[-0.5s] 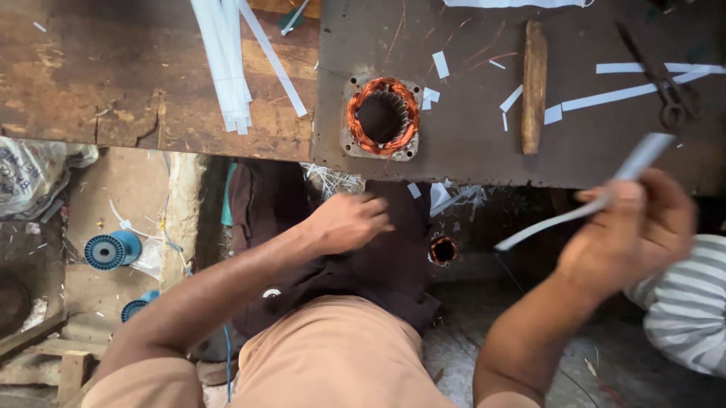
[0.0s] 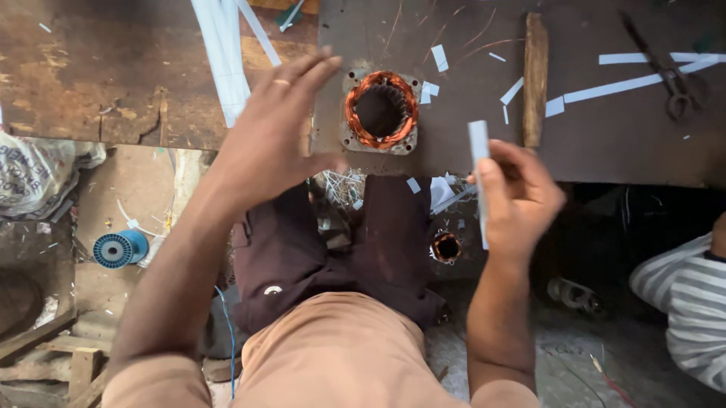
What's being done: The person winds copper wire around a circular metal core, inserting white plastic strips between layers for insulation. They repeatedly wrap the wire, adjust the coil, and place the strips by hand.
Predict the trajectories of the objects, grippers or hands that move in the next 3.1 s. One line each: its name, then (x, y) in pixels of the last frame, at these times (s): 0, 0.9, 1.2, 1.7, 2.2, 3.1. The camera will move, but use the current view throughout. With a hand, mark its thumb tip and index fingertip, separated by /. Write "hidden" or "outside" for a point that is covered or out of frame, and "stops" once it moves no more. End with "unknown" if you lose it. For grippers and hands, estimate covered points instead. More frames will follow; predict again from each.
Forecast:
copper-wound metal stator core: (380, 111) (392, 126) (392, 127) (391, 127) (399, 128) (402, 136)
white plastic insulation strip: (482, 181) (429, 106) (423, 105) hidden hidden hidden
left hand: (342, 169)/(334, 59) (380, 180)/(400, 85) (381, 180)/(399, 89) (378, 180)/(408, 79) (399, 179)/(402, 87) (396, 185)/(408, 83)
right hand: (486, 160)/(491, 145) (436, 116)/(433, 91) (435, 117)/(430, 93) (436, 125)/(422, 100) (432, 129)/(430, 113) (443, 112)/(430, 101)

